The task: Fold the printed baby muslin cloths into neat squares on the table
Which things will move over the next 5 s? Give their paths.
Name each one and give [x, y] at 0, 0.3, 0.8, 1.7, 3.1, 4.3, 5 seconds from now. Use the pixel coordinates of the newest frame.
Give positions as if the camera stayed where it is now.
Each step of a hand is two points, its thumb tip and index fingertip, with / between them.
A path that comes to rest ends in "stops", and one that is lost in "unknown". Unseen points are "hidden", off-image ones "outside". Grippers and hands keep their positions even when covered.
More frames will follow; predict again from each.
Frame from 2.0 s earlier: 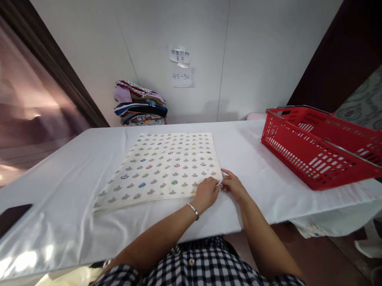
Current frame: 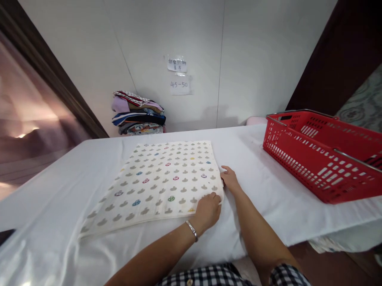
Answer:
left hand: [219, 206]/[219, 205] [220, 208]/[220, 205] [220, 210]/[220, 206] [221, 197]/[220, 187] [218, 191]/[217, 179] [218, 191]/[217, 180] [215, 203]/[217, 193]
right hand: [221, 175]/[220, 167] [222, 175]/[220, 166] [220, 173]/[220, 166] [215, 168]/[217, 161] [210, 150]/[211, 146] [202, 148]/[204, 144] [219, 189]/[214, 183]

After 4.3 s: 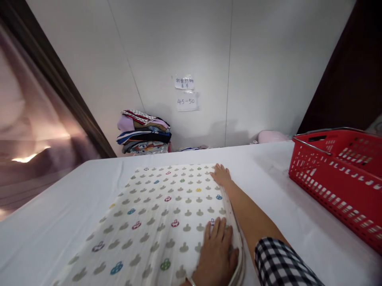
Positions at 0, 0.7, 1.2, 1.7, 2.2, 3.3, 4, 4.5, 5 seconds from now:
cream mushroom-print muslin cloth: [165, 217] [162, 224] [158, 232] [157, 235] [158, 230] [159, 231] stops
left hand: [237, 252]/[234, 228] [234, 280]/[235, 257] outside outside outside outside outside outside outside
right hand: [212, 173]/[214, 167] [237, 246]/[230, 232] outside/[233, 280] outside/[237, 284] outside/[237, 285] outside outside outside outside/[240, 285]

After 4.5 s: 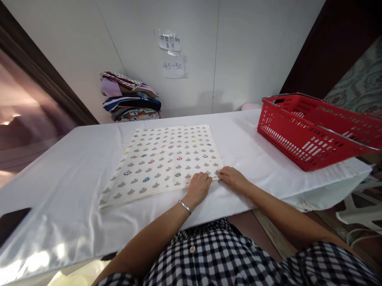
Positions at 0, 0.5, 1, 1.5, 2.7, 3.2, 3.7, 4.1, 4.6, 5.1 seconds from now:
cream mushroom-print muslin cloth: [169, 158] [170, 158] [174, 159] [178, 158] [173, 158] [170, 160] [168, 128] [161, 106] [171, 159] [171, 164]
left hand: [209, 182]/[209, 184] [210, 185]/[210, 186] [211, 184]/[210, 183] [202, 185]/[202, 183] [103, 203]/[104, 202] [99, 213]/[106, 194] [83, 105]/[85, 97] [37, 85]/[54, 80] [101, 214]/[113, 206] [101, 221]/[113, 216]
right hand: [220, 179]/[218, 180] [219, 180]/[219, 179] [224, 175]/[221, 177] [224, 180]/[216, 179] [216, 184]/[209, 178] [217, 186]/[208, 179] [204, 98]/[207, 101] [221, 95]/[221, 92] [226, 177]/[221, 175] [225, 188]/[219, 184]

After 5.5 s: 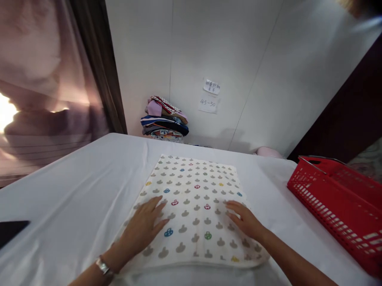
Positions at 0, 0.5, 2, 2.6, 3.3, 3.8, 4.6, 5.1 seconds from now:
left hand: [165, 221]/[164, 204] [165, 223]/[171, 203] [164, 156]/[162, 158] [175, 162]/[170, 158] [168, 180]/[165, 172] [136, 233]/[141, 214] [165, 276]/[173, 260] [188, 264]/[189, 257]
right hand: [230, 214]/[225, 207] [214, 176]/[217, 171] [221, 172]/[223, 167] [221, 171]/[224, 167] [231, 191]/[232, 184] [252, 244]/[249, 227] [243, 268]/[232, 256] [216, 264]/[208, 256]

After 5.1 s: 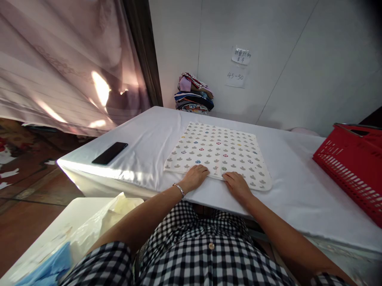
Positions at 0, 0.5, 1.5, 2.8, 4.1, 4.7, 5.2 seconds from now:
left hand: [208, 176]/[209, 175] [211, 176]/[211, 176] [209, 175]/[211, 176] [211, 178]/[213, 178] [216, 178]/[214, 179] [214, 176]/[215, 178] [212, 175]/[214, 174]

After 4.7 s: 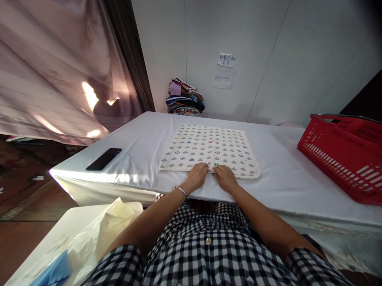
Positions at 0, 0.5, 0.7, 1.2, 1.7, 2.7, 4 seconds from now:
left hand: [207, 171]/[208, 173] [205, 171]/[207, 170] [205, 171]/[207, 172] [204, 171]/[207, 171] [204, 170]/[208, 165] [205, 172]/[209, 170] [223, 177]/[223, 177]
right hand: [215, 173]/[212, 170] [216, 172]/[213, 170] [216, 173]/[212, 171] [240, 175]/[233, 170] [235, 176]/[230, 177] [233, 177]/[230, 179] [232, 179]/[231, 179]

